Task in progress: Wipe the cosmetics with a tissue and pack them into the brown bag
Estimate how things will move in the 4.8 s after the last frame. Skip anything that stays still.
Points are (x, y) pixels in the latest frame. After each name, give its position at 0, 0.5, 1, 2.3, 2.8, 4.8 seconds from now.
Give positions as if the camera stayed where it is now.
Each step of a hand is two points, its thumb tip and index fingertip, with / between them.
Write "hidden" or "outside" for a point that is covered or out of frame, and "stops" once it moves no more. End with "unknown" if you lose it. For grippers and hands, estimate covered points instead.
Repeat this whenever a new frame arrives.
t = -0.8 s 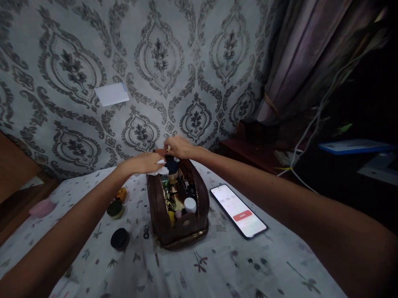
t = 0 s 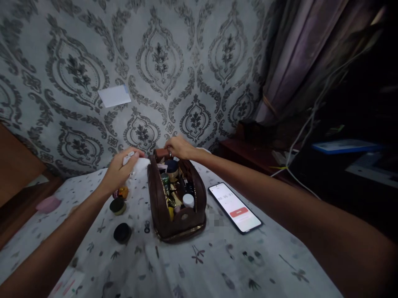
white tissue: (132, 161) (100, 261) (16, 269) (85, 273) (84, 258) (51, 193)
pink printed tube: (65, 287) (65, 287) (65, 287) (101, 294) (99, 291) (97, 296)
pink jar: (48, 204) (48, 204) (48, 204) (48, 204) (48, 204) (62, 191)
left hand: (141, 153)/(145, 158) (101, 257)/(114, 245) (29, 253)/(44, 247) (107, 246)/(106, 273) (96, 245)/(91, 261) (65, 187)/(65, 184)
right hand: (169, 151)/(164, 152) (142, 238)/(132, 236) (100, 296)/(92, 297) outside (109, 287)/(101, 285) (111, 281)/(103, 291)

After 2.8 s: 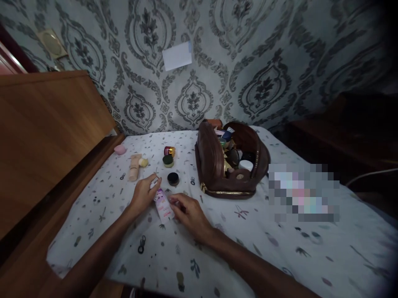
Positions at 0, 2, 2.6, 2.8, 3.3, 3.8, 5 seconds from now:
white tissue: (154, 184) (125, 141) (159, 180) (171, 189) (170, 197) (167, 202) (163, 184)
pink jar: (120, 150) (131, 142) (171, 180) (181, 187) (176, 201) (177, 190) (168, 204)
left hand: (161, 179)/(157, 188) (134, 139)/(132, 137) (170, 183)/(175, 169) (182, 194)/(183, 178) (181, 184)/(175, 192) (177, 187)/(177, 177) (155, 173)/(165, 173)
right hand: (171, 206)/(165, 202) (172, 203)/(167, 206) (170, 200)/(174, 181) (172, 199)/(176, 184) (163, 217)/(169, 191) (179, 198)/(175, 184) (170, 208)/(169, 190)

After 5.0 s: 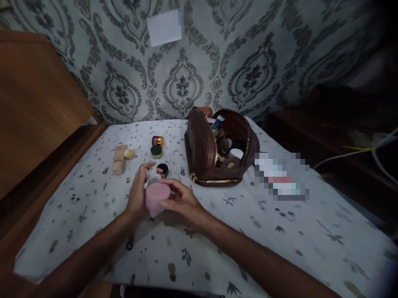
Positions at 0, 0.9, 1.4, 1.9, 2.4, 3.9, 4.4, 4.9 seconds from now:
white tissue: (151, 176) (160, 208) (160, 207) (157, 208) (155, 210) (151, 212) (144, 223) (217, 184)
pink jar: (157, 197) (171, 180) (170, 180) (166, 192) (165, 194) (159, 189) (175, 192) (251, 133)
left hand: (142, 165)/(153, 164) (168, 184)/(175, 172) (165, 185)/(167, 167) (159, 177)/(167, 179) (158, 175)/(165, 181) (164, 185)/(168, 174) (176, 192)/(174, 193) (232, 187)/(224, 159)
right hand: (159, 203)/(158, 182) (164, 191)/(172, 168) (164, 190)/(170, 169) (160, 204)/(159, 176) (158, 209)/(161, 180) (159, 203)/(162, 181) (180, 201)/(174, 185) (247, 145)/(256, 124)

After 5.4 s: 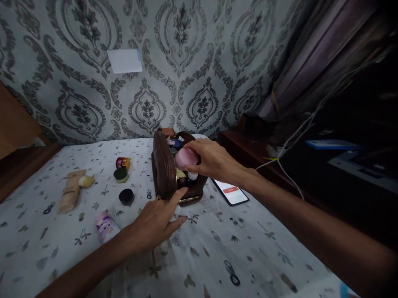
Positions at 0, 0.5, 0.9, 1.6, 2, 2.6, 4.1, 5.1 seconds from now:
white tissue: hidden hidden hidden (177, 220) (147, 211) (92, 193) (138, 218) (143, 227)
pink jar: (186, 159) (185, 157) (181, 152) (178, 151) (179, 156) stops
red jar with gold lid: (123, 163) (123, 163) (123, 163) (123, 163) (123, 163) (123, 163) (152, 209) hidden
left hand: (183, 216)/(185, 189) (182, 219)/(186, 189) (180, 221)/(185, 191) (180, 223)/(185, 190) (181, 224)/(179, 186) (100, 168)/(105, 169) (149, 213)/(149, 202) (138, 212)/(145, 201)
right hand: (186, 165)/(185, 152) (184, 159)/(186, 153) (180, 153)/(180, 150) (179, 151)/(177, 150) (184, 149)/(182, 151) (144, 222)/(143, 225) (140, 223)/(146, 205) (138, 237)/(141, 228)

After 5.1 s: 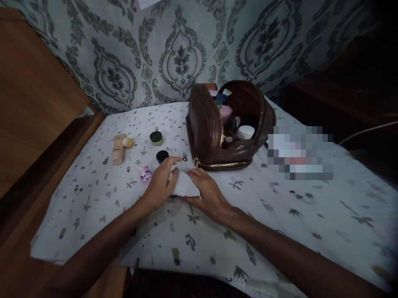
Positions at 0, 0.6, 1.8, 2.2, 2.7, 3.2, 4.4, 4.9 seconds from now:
white tissue: (183, 184) (184, 176) (161, 191) (173, 178) (181, 172) (193, 184) (168, 190) (162, 198)
red jar with gold lid: hidden hidden (174, 196) (184, 180) (184, 185) (180, 172) stops
left hand: (177, 169)/(184, 161) (184, 173)/(185, 160) (152, 159)/(175, 162) (192, 198)/(187, 167) (182, 185)/(188, 178) (189, 193)/(190, 195) (192, 191)/(180, 159) (188, 186)/(167, 182)
right hand: (177, 192)/(179, 185) (181, 183)/(181, 168) (178, 209)/(172, 181) (186, 184)/(178, 174) (187, 176)/(180, 175) (189, 168)/(184, 176) (191, 180)/(184, 165) (190, 178)/(187, 164)

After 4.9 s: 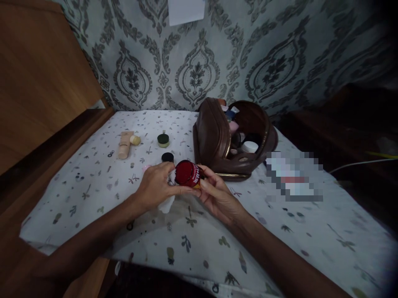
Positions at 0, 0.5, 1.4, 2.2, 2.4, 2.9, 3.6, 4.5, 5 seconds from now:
white tissue: (168, 195) (174, 170) (184, 166) (170, 182) (192, 184) (172, 195) (193, 197) hidden hidden
red jar with gold lid: (188, 175) (183, 188) (184, 179) (189, 184) (196, 192) (196, 188) (246, 125) (234, 135) (236, 133)
left hand: (195, 187)/(173, 181) (174, 180)/(177, 167) (179, 176)/(182, 168) (179, 169)/(182, 172) (194, 193)/(198, 188) (166, 163)/(172, 192) (188, 189)/(182, 201) (199, 198)/(188, 209) (200, 199)/(187, 210)
right hand: (199, 179)/(195, 167) (190, 190)/(185, 178) (185, 189)/(190, 174) (180, 193)/(190, 179) (183, 195)/(188, 184) (189, 203)/(194, 178) (246, 134)/(245, 118) (233, 141)/(231, 127) (235, 132)/(231, 123)

